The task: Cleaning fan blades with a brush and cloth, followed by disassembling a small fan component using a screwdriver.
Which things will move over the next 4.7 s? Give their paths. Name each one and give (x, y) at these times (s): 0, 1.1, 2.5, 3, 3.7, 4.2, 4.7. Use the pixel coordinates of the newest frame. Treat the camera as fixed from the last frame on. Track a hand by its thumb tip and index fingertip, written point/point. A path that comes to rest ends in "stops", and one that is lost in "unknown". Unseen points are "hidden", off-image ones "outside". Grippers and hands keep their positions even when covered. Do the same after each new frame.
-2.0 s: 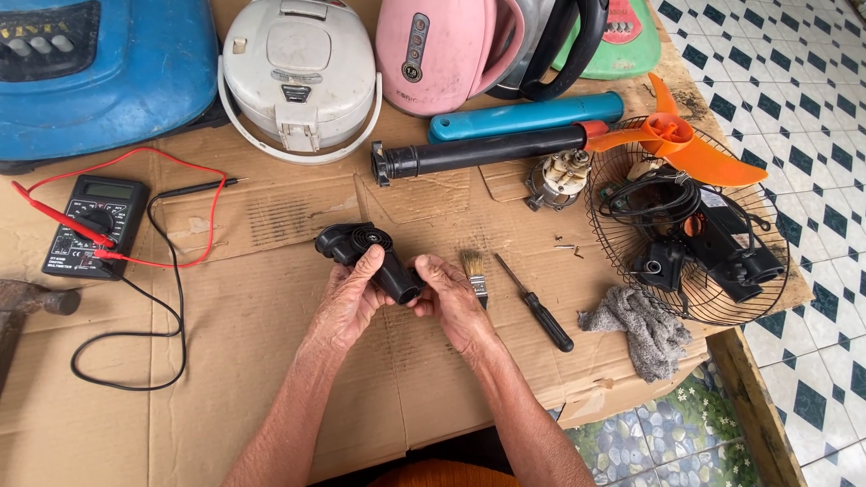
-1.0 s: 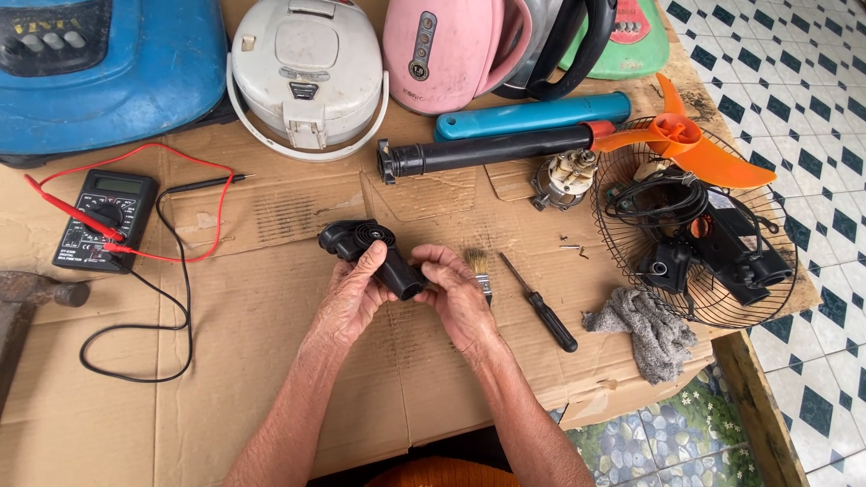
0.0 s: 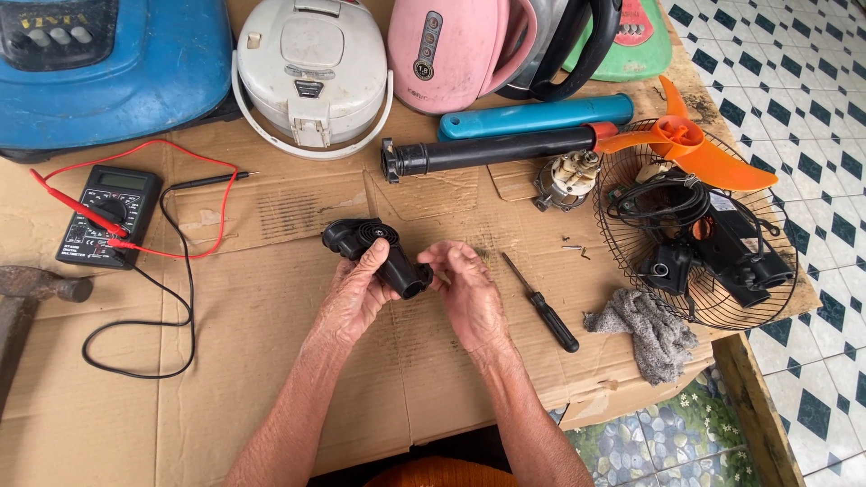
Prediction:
right hand: (454, 247)/(435, 246) (456, 248)/(433, 242) (447, 263)/(440, 239) (444, 265)/(440, 243) (439, 264)/(430, 253) (440, 257)/(432, 250) (445, 260)/(437, 247)

